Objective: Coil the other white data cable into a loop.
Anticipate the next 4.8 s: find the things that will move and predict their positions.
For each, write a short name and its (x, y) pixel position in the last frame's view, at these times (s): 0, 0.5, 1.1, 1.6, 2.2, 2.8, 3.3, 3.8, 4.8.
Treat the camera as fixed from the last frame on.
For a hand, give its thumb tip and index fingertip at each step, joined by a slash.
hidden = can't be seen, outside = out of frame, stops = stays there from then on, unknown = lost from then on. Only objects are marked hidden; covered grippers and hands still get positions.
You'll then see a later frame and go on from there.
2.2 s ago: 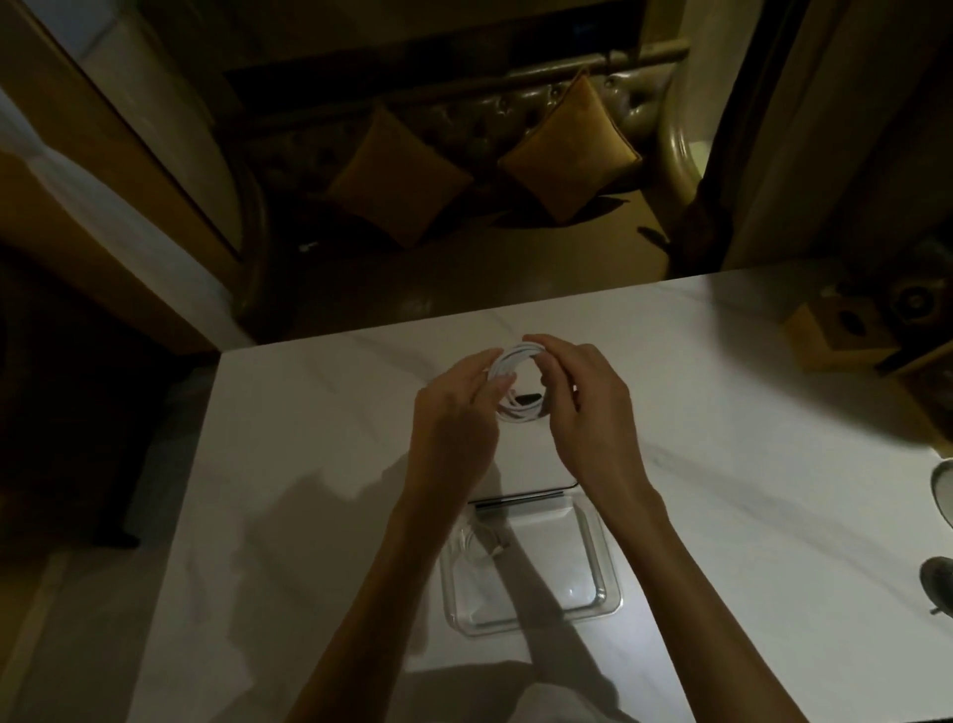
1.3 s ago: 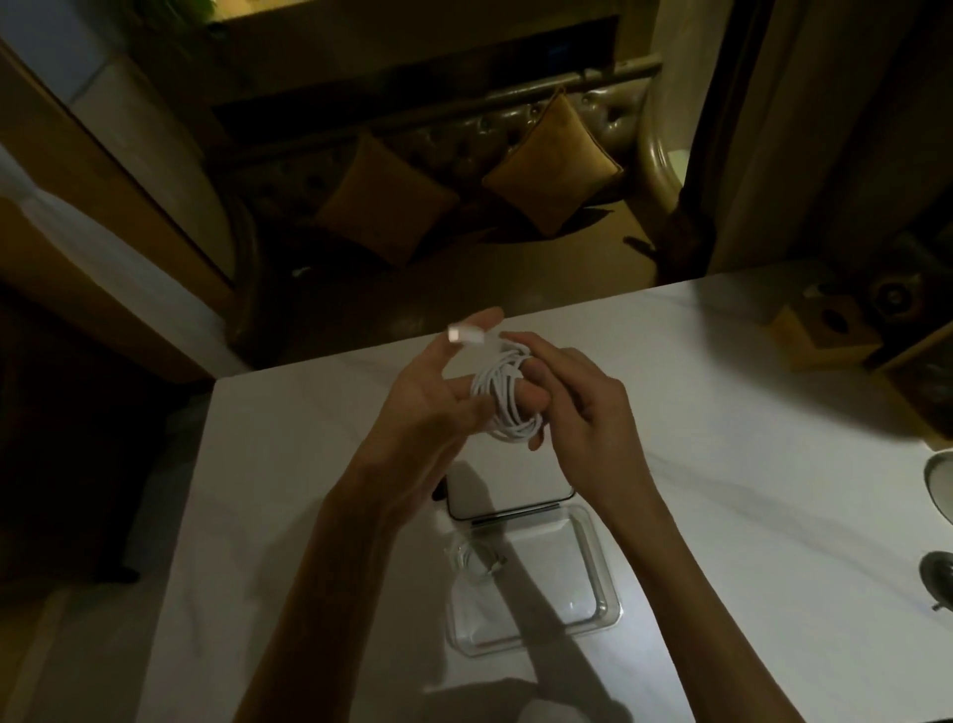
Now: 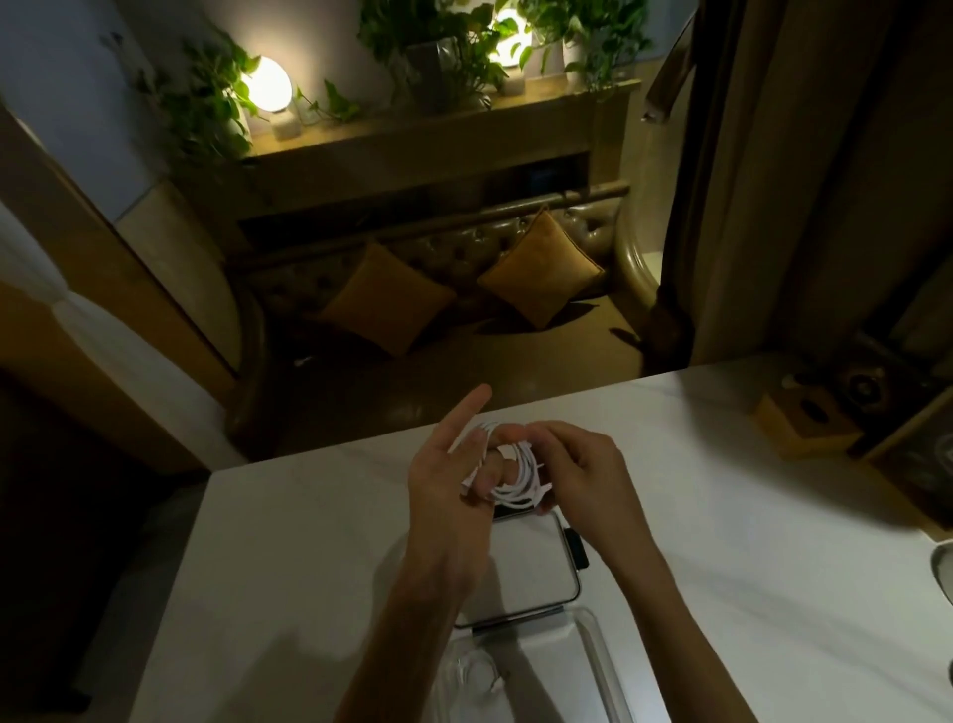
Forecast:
coiled white data cable: (509, 471) (511, 478) (507, 493) (500, 493) (479, 453) (434, 467) (470, 469) (469, 497) (468, 585)
left hand: (482, 426)/(498, 393) (492, 431)/(527, 417) (499, 442)/(530, 440) (480, 447)/(512, 438) (443, 431)/(470, 413) (396, 440)/(409, 417) (432, 433)/(447, 414) (442, 440)/(452, 451) (434, 561)/(452, 562)
right hand: (534, 429)/(512, 434) (519, 455)/(496, 456) (523, 474)/(495, 475) (523, 461)/(495, 459) (479, 471)/(510, 436) (474, 474)/(462, 442) (486, 478)/(499, 466) (491, 523)/(501, 520) (477, 566)/(472, 568)

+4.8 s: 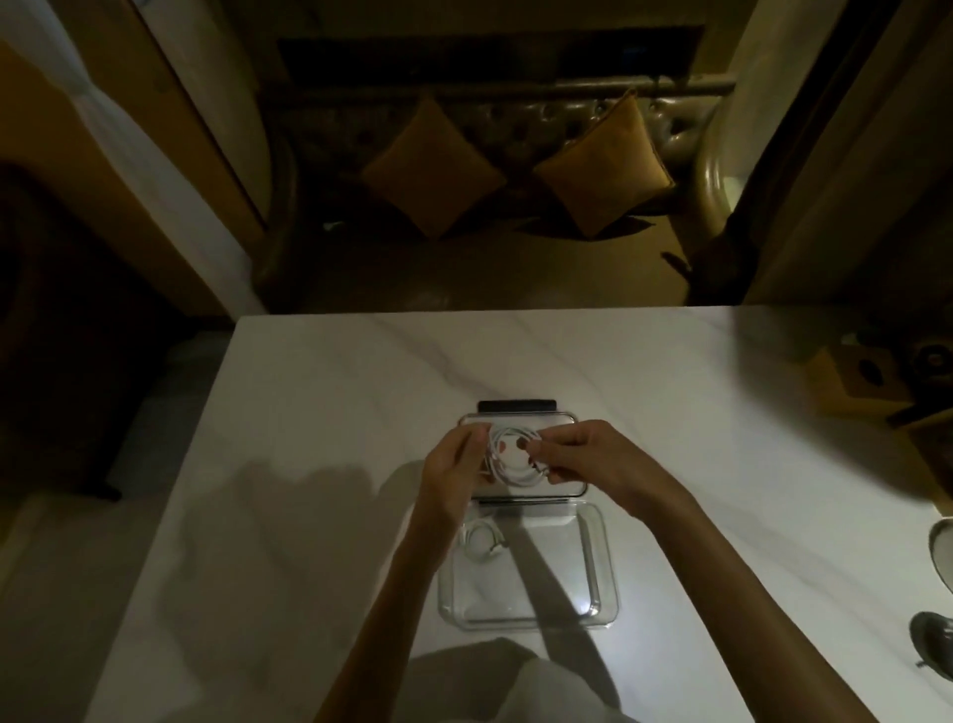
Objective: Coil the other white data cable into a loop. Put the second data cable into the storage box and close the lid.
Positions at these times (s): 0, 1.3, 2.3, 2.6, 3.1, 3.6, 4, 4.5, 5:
coiled white data cable: (517, 456) (529, 420) (526, 540) stops
clear lid with black clips: (520, 455) (520, 455) (520, 455) (520, 455) (520, 455) (520, 455) (520, 455) (509, 403) (543, 585)
left hand: (482, 429)/(499, 434) (510, 406)/(508, 400) (468, 563)/(450, 534) (466, 568)/(445, 535) (457, 567)/(446, 536) (440, 469)/(440, 465) (447, 462)/(448, 462) (426, 387)/(434, 388) (459, 588)/(467, 591)
right hand: (528, 441)/(519, 442) (545, 418)/(529, 405) (544, 549)/(537, 545) (537, 539)/(545, 531) (535, 550)/(533, 539) (599, 463)/(600, 461) (583, 463)/(586, 463) (602, 406)/(590, 392) (628, 577)/(631, 560)

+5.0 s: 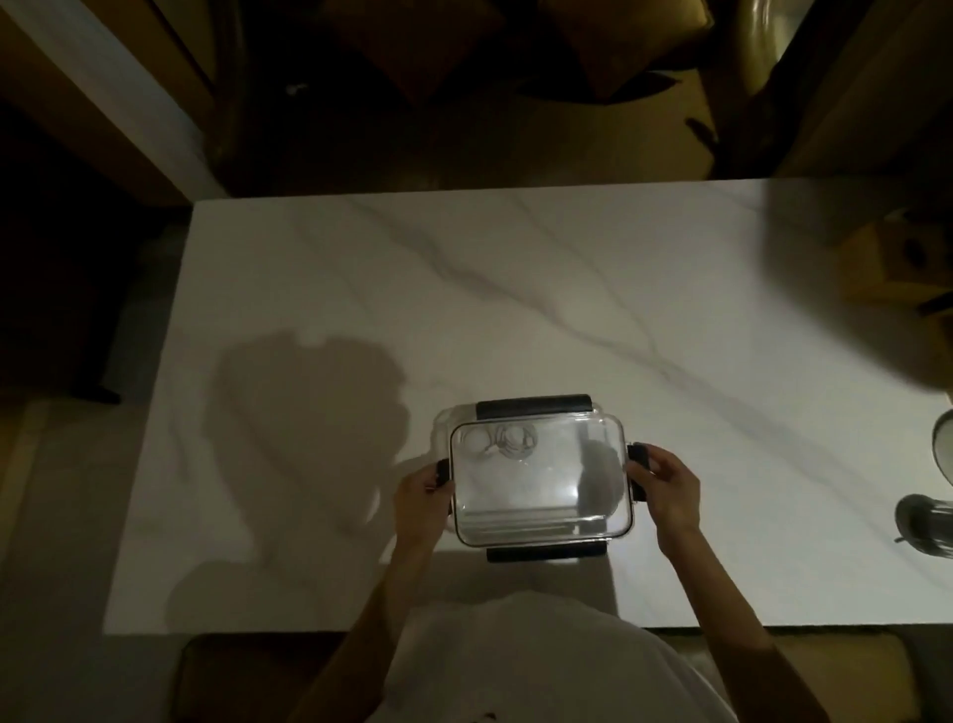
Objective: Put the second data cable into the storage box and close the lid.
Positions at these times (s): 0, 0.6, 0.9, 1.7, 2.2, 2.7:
coiled white data cable: (515, 438) (515, 438) (515, 438) (514, 435) (512, 451) (517, 374)
clear lid with black clips: (539, 479) (530, 459) (526, 450) (541, 452) (524, 436) (517, 352)
clear storage box: (529, 470) (529, 470) (529, 470) (540, 453) (523, 438) (517, 352)
left hand: (453, 483)/(462, 485) (441, 462)/(451, 454) (436, 454)/(435, 453) (485, 418)/(490, 408) (478, 447)/(471, 467) (494, 390)/(480, 342)
right hand: (627, 469)/(631, 453) (612, 445)/(615, 434) (608, 438)/(623, 435) (593, 475)/(613, 472) (575, 394)/(589, 368) (525, 373)/(542, 338)

